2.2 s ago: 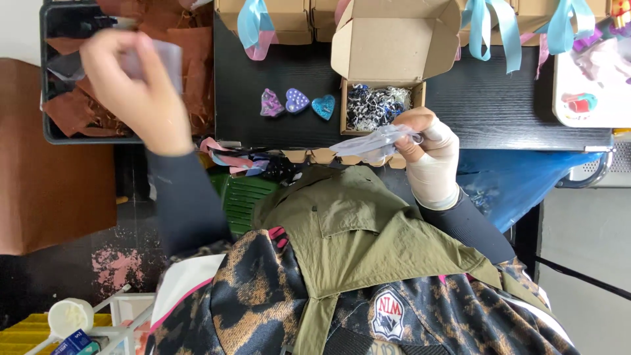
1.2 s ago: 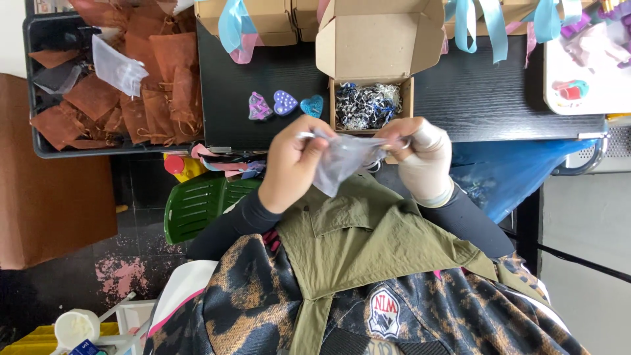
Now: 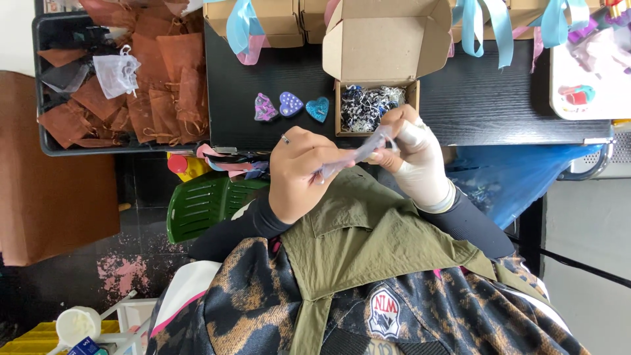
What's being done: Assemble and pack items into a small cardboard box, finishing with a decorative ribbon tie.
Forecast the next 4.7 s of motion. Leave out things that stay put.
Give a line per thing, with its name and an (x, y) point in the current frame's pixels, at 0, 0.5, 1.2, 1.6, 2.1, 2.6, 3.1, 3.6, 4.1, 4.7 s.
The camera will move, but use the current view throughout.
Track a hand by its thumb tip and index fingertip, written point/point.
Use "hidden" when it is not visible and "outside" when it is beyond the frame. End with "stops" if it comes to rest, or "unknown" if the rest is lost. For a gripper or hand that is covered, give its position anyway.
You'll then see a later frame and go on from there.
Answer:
light grey organza pouch: (355, 156) (337, 190) (290, 154) (295, 139) (294, 140) (331, 151) (355, 151) (357, 174) (351, 178) (352, 181)
teal heart-shaped piece: (317, 109) (317, 109) (317, 109) (317, 109) (321, 113) (336, 153) (359, 150) (353, 183) stops
left hand: (351, 162)/(350, 153) (309, 180)/(346, 152) (302, 154)/(291, 142) (302, 137)/(292, 129) (302, 145)/(288, 127) (348, 160)/(333, 140) (374, 176)/(358, 142) (354, 155)/(359, 166) (350, 145)/(369, 162) (337, 125)/(360, 135)
right hand: (366, 157)/(383, 137) (365, 203)/(389, 186) (335, 123)/(325, 84) (320, 129)/(321, 83) (327, 127)/(335, 97) (345, 178)/(336, 141) (359, 179)/(376, 160) (384, 181)/(394, 171) (374, 186)/(395, 166) (404, 224)/(429, 207)

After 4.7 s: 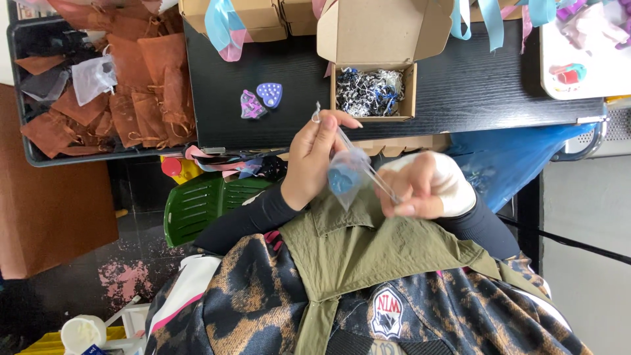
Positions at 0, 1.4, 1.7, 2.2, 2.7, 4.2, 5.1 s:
light grey organza pouch: (346, 176) (397, 79) (389, 79) stops
light grey organza pouch: hidden hidden hidden hidden hidden (334, 169) (349, 178)
teal heart-shaped piece: (342, 179) (401, 84) (386, 87) stops
purple polka-dot heart: (269, 95) (269, 95) (269, 95) (282, 92) (366, 159) (374, 172) (385, 184)
left hand: (328, 119)/(353, 128) (331, 130)/(338, 118) (292, 120)/(269, 78) (288, 110)/(276, 82) (353, 162)/(371, 144) (347, 178)/(346, 137) (363, 208)/(379, 157)
right hand: (401, 216)/(425, 197) (383, 92)/(420, 60) (370, 130)/(393, 80) (369, 118)/(388, 79) (385, 144)/(345, 131) (370, 192)/(359, 161) (382, 202)/(373, 173)

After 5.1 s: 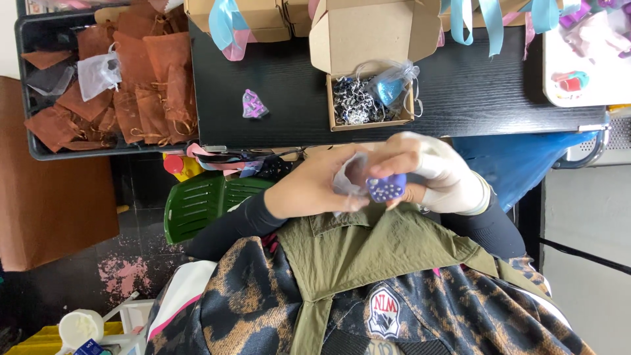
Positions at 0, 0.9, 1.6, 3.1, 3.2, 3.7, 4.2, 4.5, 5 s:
light grey organza pouch: (350, 179) (350, 163) (348, 171) (391, 123) (396, 111) (383, 100) (388, 99) (394, 105) (394, 105)
purple polka-dot heart: (385, 186) (348, 158) (340, 177) (377, 134) (384, 120) (381, 109) (384, 109) (391, 114) (391, 114)
sheer grey organza pouch: (51, 81) (51, 81) (51, 81) (51, 81) (51, 81) (51, 81) (51, 81) (51, 81) (105, 78)
left hand: (364, 210)/(381, 159) (368, 184)/(360, 156) (346, 137)/(356, 140) (386, 147)/(368, 107) (379, 143)/(359, 102) (348, 126)/(343, 124) (340, 124)/(334, 114) (174, 82)/(170, 77) (84, 71)/(58, 68)
right hand: (383, 203)/(375, 175) (359, 199)/(366, 154) (372, 186)/(381, 172) (389, 131)/(395, 102) (395, 117)/(400, 89) (385, 102)/(386, 91) (381, 113)/(407, 82) (395, 117)/(414, 98) (389, 124)/(412, 102)

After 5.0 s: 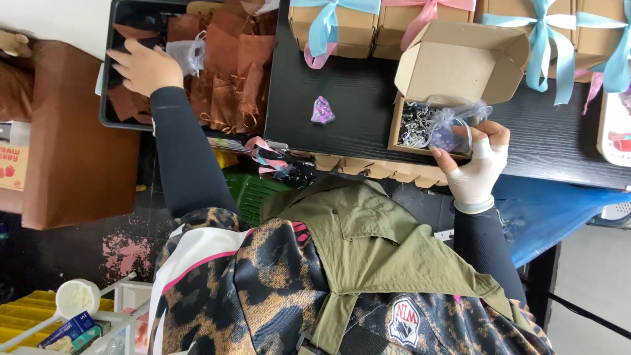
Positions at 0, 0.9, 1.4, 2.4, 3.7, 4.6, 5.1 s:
black organza pouch: hidden (259, 35) (211, 19) (252, 45) (305, 111) (417, 141) (407, 154)
sheer grey organza pouch: (196, 54) (273, 67) (246, 54) (279, 47) (295, 82) (273, 98) (203, 15)
left hand: (153, 48)/(132, 40) (254, 44)/(248, 45) (219, 32)/(209, 49) (277, 56)/(258, 40) (307, 106)/(294, 98) (297, 151)/(280, 77) (212, 31)/(210, 14)
right hand: (429, 150)/(456, 133) (445, 145)/(471, 135) (444, 143)/(465, 134) (438, 145)/(456, 134) (335, 130)/(326, 95) (422, 146)/(428, 145) (413, 161)/(418, 158)

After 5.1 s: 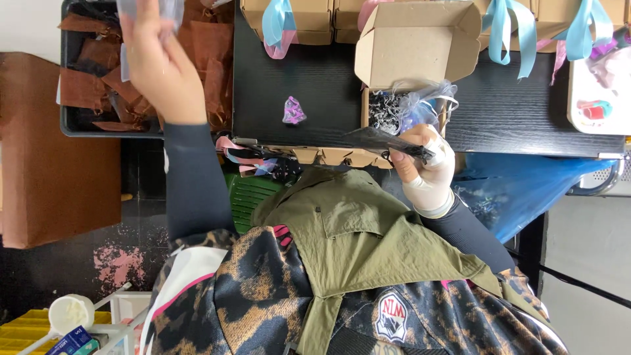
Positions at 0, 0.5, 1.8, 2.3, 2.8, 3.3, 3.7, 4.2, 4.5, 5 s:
pink-purple bell-shaped piece: (293, 111) (293, 111) (293, 111) (314, 122) (336, 133) (360, 155) (362, 159) (352, 159) (353, 158) (359, 187)
black organza pouch: (385, 143) (395, 145) (315, 171) (267, 155) (289, 149) (333, 159) (346, 159) (347, 158) (348, 157) (358, 183)
sheer grey organza pouch: (153, 12) (177, 10) stops
left hand: (167, 29)/(161, 11) (289, 93)/(290, 58) (326, 202)/(339, 172) (275, 165)/(269, 143) (297, 136)/(289, 125) (338, 149)/(334, 133) (349, 159)/(344, 140) (371, 170)/(349, 146) (368, 168)/(350, 140) (355, 156)/(371, 166)
right hand: (391, 150)/(396, 146) (396, 155)/(398, 147) (335, 163)/(340, 152) (303, 139)/(277, 111) (325, 165)/(333, 116) (360, 174)/(371, 151) (362, 186)/(371, 149) (350, 189)/(372, 150) (354, 180)/(372, 164) (380, 189)/(393, 178)

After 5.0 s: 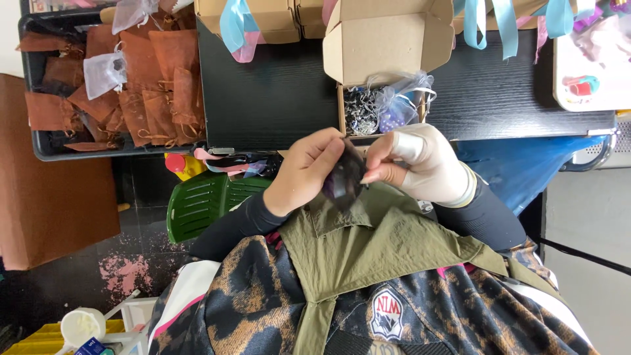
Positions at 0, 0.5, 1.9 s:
pink-purple bell-shaped piece: (338, 185) (326, 174) (362, 114)
black organza pouch: (343, 177) (329, 168) (362, 110)
left hand: (337, 149)/(357, 157) (311, 128)/(319, 125) (349, 112)/(346, 110)
right hand: (366, 182)/(377, 169) (364, 192)/(396, 174) (361, 102)/(360, 85)

